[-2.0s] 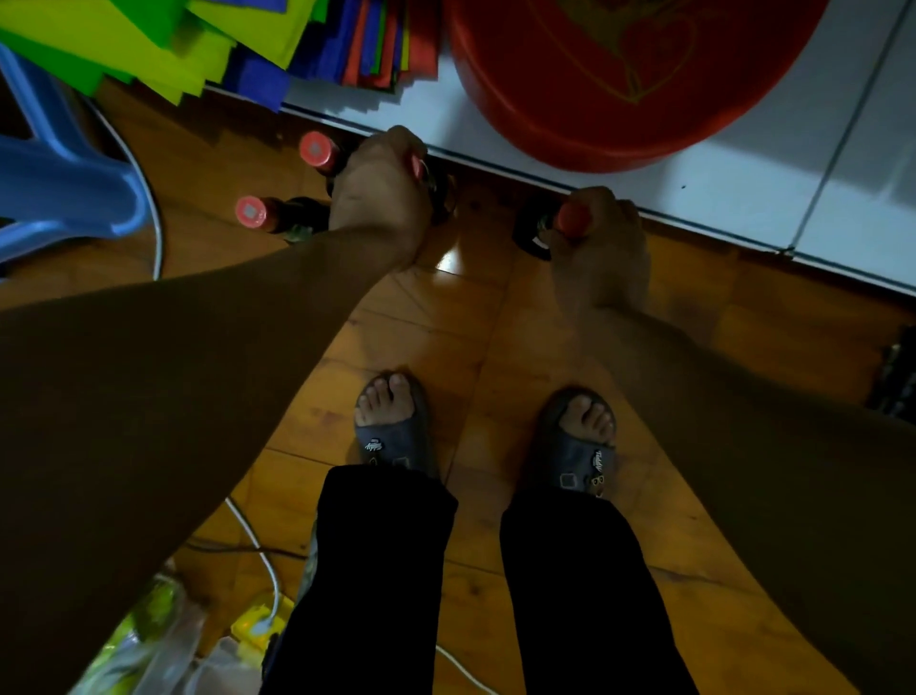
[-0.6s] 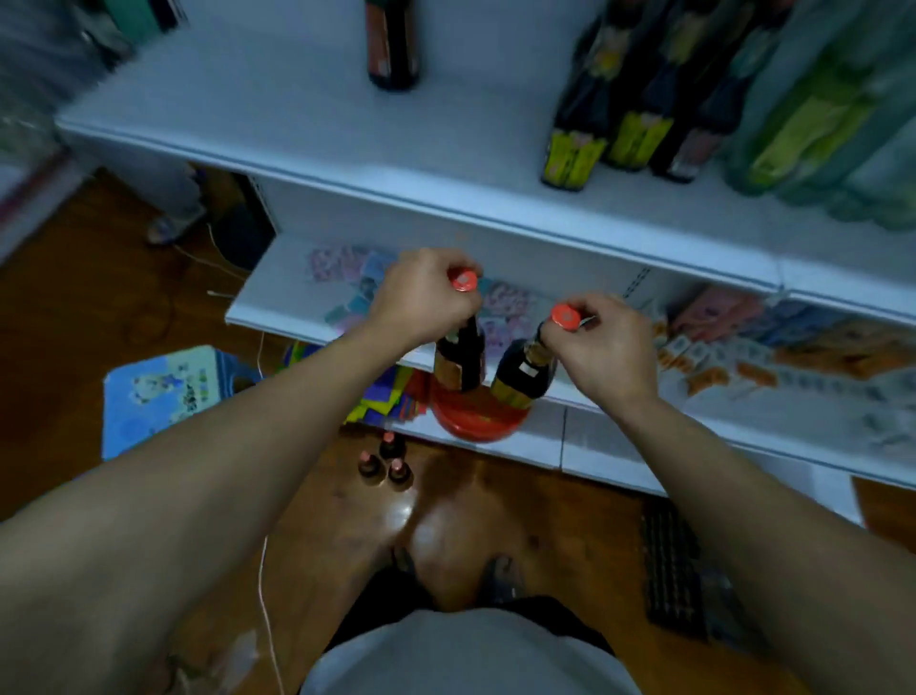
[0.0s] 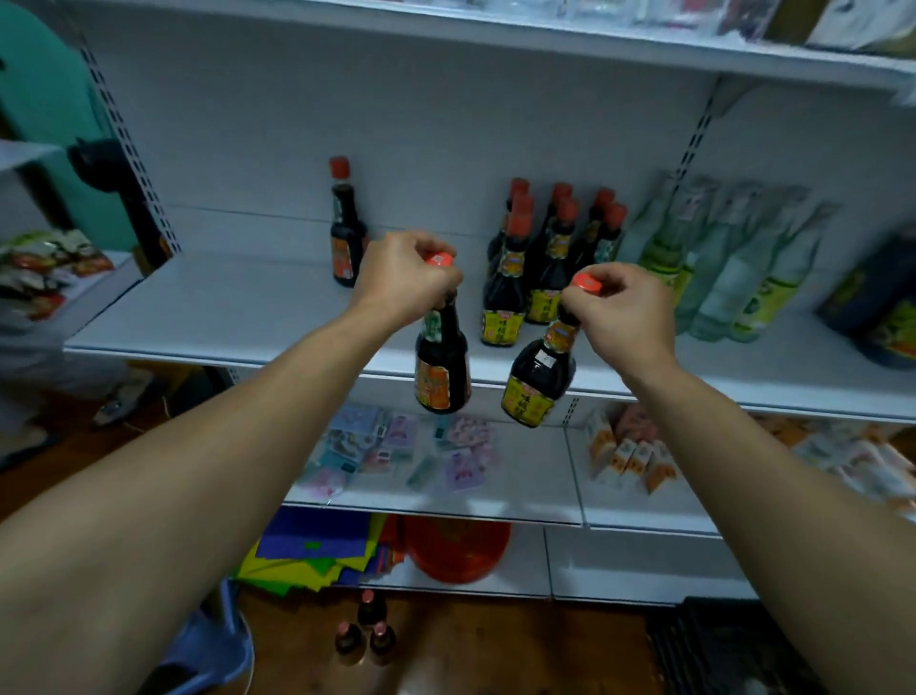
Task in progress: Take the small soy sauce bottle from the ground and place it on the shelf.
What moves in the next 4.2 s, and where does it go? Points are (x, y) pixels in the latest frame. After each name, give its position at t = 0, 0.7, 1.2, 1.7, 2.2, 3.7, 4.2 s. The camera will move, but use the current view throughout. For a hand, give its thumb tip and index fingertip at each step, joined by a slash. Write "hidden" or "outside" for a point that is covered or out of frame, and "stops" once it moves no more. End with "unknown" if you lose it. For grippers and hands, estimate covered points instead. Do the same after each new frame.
orange-label soy sauce bottle: (441, 351) (446, 291) (452, 282) (467, 273) (472, 270) (382, 220) (374, 209)
yellow-label soy sauce bottle: (544, 367) (551, 308) (550, 308) (551, 297) stops
left hand: (453, 274)/(456, 255) (454, 229)/(451, 208) (461, 274)/(439, 240) (464, 273)/(448, 255) (467, 271)/(453, 251) (349, 243)/(341, 221) (353, 245)/(347, 218)
right hand: (566, 291)/(567, 283) (566, 240)/(568, 231) (549, 298)/(561, 285) (547, 291)/(550, 277) (558, 286)/(568, 272) (404, 252)/(422, 243) (394, 239)/(411, 230)

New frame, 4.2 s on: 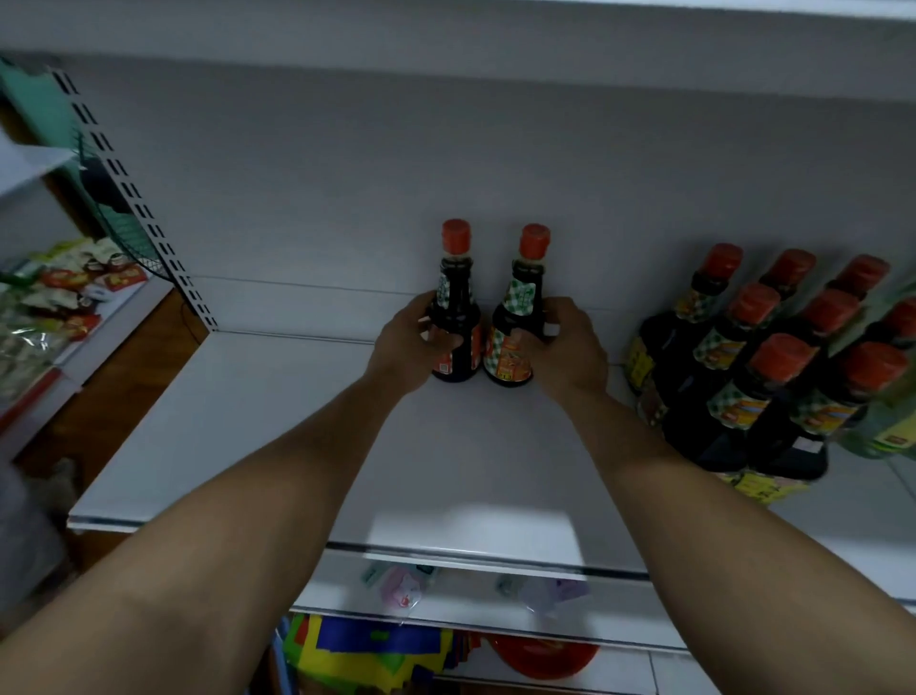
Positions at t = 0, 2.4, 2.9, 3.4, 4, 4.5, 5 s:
orange-label soy sauce bottle: (517, 322) hidden hidden hidden (515, 297) stops
orange-label soy sauce bottle: hidden hidden hidden outside outside (370, 565) (434, 461)
orange-label soy sauce bottle: hidden outside outside outside outside outside (545, 566)
right hand: (516, 330)/(536, 312) outside outside outside outside (537, 531)/(553, 512) (549, 392)/(551, 383)

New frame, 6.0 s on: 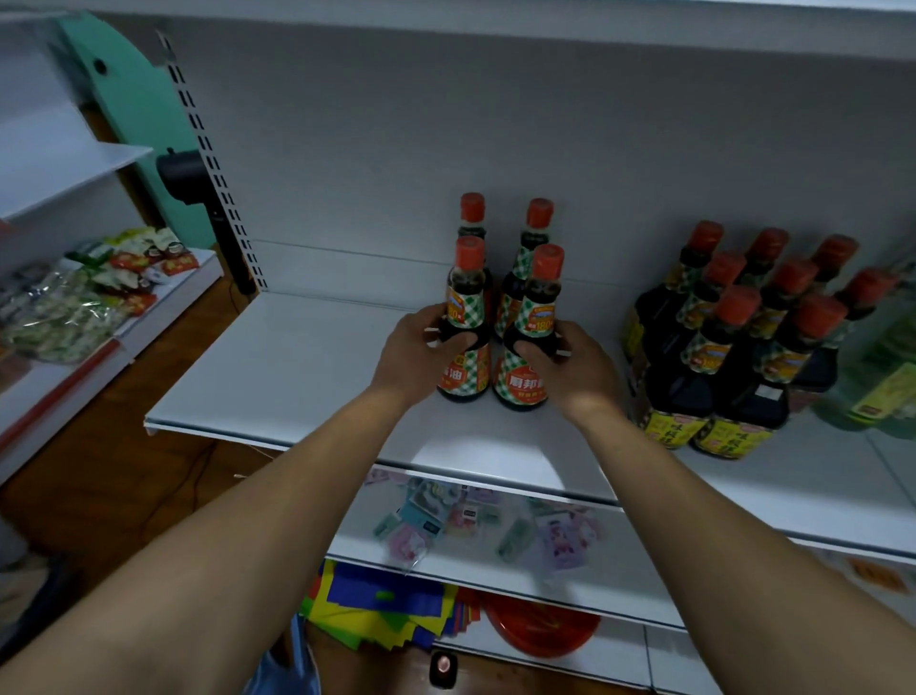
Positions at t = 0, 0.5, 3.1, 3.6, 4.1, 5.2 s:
brown-label soy sauce bottle: (444, 668) (444, 668) (438, 670) (436, 678) (429, 675) (803, 540)
left hand: (471, 334)/(464, 312) (470, 317)/(469, 290) unknown
right hand: (518, 340)/(537, 330) (517, 326)/(534, 312) (433, 676)/(440, 648) (433, 682)/(437, 662) (426, 671)/(428, 649) (885, 509)/outside

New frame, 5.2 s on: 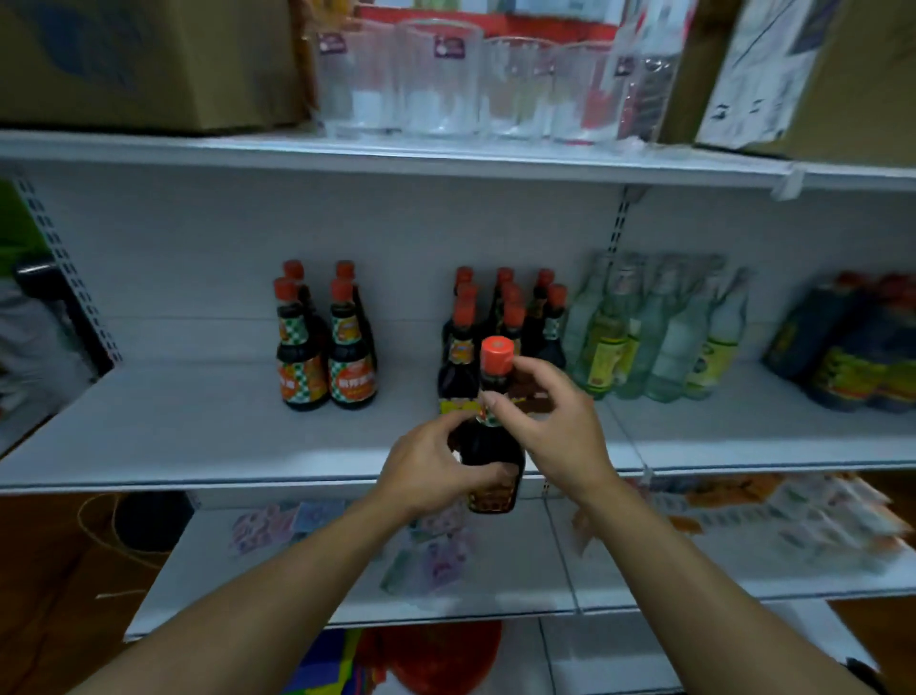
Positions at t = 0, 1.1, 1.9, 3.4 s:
brown-label soy sauce bottle: (494, 444) (572, 391) (561, 383) (557, 374)
left hand: (515, 467)/(492, 421) (586, 413)/(556, 363) (474, 393)/(449, 357) (480, 377)/(436, 353)
right hand: (485, 395)/(496, 362) (575, 355)/(575, 335) (561, 382)/(575, 364) (558, 372)/(567, 359)

